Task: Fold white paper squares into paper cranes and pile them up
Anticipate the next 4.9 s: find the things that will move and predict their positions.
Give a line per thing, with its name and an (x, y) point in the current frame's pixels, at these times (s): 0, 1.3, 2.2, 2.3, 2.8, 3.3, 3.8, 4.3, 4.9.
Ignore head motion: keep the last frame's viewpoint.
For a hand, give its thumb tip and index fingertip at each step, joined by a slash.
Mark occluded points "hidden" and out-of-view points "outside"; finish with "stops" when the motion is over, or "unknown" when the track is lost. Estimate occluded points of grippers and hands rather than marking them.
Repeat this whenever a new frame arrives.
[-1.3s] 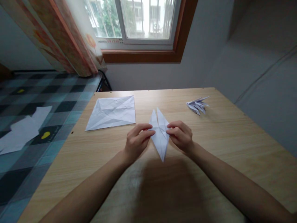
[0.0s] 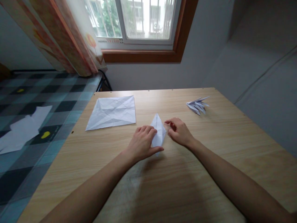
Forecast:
white origami paper crane: (158, 131) (155, 134) (159, 129) (159, 129) (153, 124) (154, 124) (154, 126) (155, 128) (156, 122)
left hand: (163, 149)/(157, 135) (150, 129)/(152, 130) (150, 133)/(157, 126) (152, 132)/(157, 127) (144, 123)/(146, 122) (145, 126)/(143, 127) (152, 128)/(150, 133) (153, 129)/(152, 133) (148, 124)/(148, 128)
right hand: (171, 130)/(164, 123) (160, 137)/(158, 131) (162, 128)/(163, 133) (162, 127)/(164, 132) (164, 127)/(165, 129) (162, 131)/(162, 128) (162, 129)/(162, 128) (166, 125)/(165, 128) (174, 115)/(168, 121)

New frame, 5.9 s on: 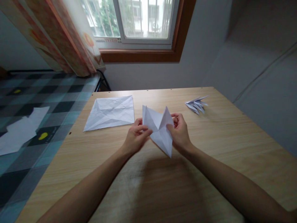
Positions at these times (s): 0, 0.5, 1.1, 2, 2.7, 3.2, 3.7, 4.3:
white origami paper crane: (159, 128) (160, 119) (162, 121) (162, 126) (158, 111) (109, 109) (108, 109) (107, 110)
left hand: (152, 131)/(151, 134) (144, 125)/(140, 119) (151, 137)/(151, 131) (154, 143)/(158, 131) (134, 119)/(138, 117) (93, 114)/(87, 110) unknown
right hand: (167, 125)/(169, 117) (175, 121)/(174, 119) (175, 115)/(174, 121) (164, 130)/(163, 118) (184, 111)/(182, 107) (181, 112)/(181, 109) (194, 111)/(194, 108) (191, 113)/(188, 112)

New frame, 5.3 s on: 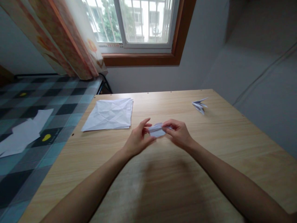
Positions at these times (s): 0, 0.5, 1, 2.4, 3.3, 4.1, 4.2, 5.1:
left hand: (154, 137)/(150, 119) (154, 132)/(146, 128) (155, 134)/(152, 127) (150, 131)/(153, 127) (160, 138)/(158, 133) (154, 133)/(150, 134) (154, 133)/(149, 133) (155, 134)/(149, 131)
right hand: (163, 128)/(162, 127) (156, 133)/(156, 127) (158, 131)/(155, 133) (160, 129)/(158, 126) (156, 134)/(160, 131) (152, 140)/(157, 130) (154, 137)/(159, 130) (156, 134)/(161, 128)

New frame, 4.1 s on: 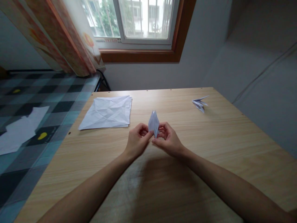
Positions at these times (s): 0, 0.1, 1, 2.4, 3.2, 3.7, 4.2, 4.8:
white origami paper crane: (154, 124) (154, 125) (156, 131) (154, 138) (154, 134) (148, 126) (153, 133) (156, 135)
left hand: (153, 132)/(149, 133) (154, 132)/(148, 132) (154, 133)/(148, 130) (152, 136)/(149, 131) (153, 136)/(151, 133) (149, 127)/(146, 130) (151, 126)/(149, 133) (155, 131)/(151, 128)
right hand: (152, 139)/(157, 129) (153, 136)/(159, 129) (156, 133)/(161, 127) (158, 136)/(155, 136) (160, 133)/(160, 135) (150, 141)/(152, 137) (159, 129)/(158, 132) (159, 131)/(160, 133)

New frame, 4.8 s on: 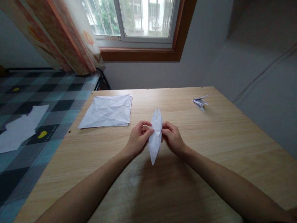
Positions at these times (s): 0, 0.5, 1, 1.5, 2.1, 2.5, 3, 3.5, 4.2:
left hand: (156, 130)/(151, 127) (157, 133)/(154, 128) (160, 135)/(154, 134) (157, 137)/(151, 130) (157, 133)/(148, 131) (155, 131)/(154, 130) (157, 135)/(155, 132) (156, 134)/(156, 131) (153, 132)/(153, 129)
right hand: (160, 130)/(160, 132) (155, 133)/(161, 134) (156, 136)/(160, 123) (157, 132)/(160, 131) (158, 129)/(162, 129) (159, 129)/(163, 130) (160, 132)/(161, 128) (160, 133)/(163, 128) (161, 140)/(159, 133)

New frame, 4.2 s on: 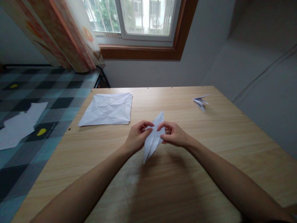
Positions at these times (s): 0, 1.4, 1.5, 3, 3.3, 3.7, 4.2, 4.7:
white origami paper crane: (154, 135) (155, 130) (155, 130) (154, 125) (148, 118) (149, 115) (156, 125) (162, 125)
left hand: (153, 130)/(153, 127) (155, 131)/(148, 124) (155, 132)/(149, 120) (146, 123)/(146, 127) (135, 116)/(134, 124) (132, 115)/(132, 122) (141, 118)/(142, 123) (141, 128)/(147, 115)
right hand: (161, 138)/(159, 131) (160, 129)/(161, 124) (159, 130)/(161, 122) (161, 128)/(162, 129) (166, 118)/(168, 123) (170, 116)/(172, 121) (167, 121)/(167, 118) (173, 119)/(172, 112)

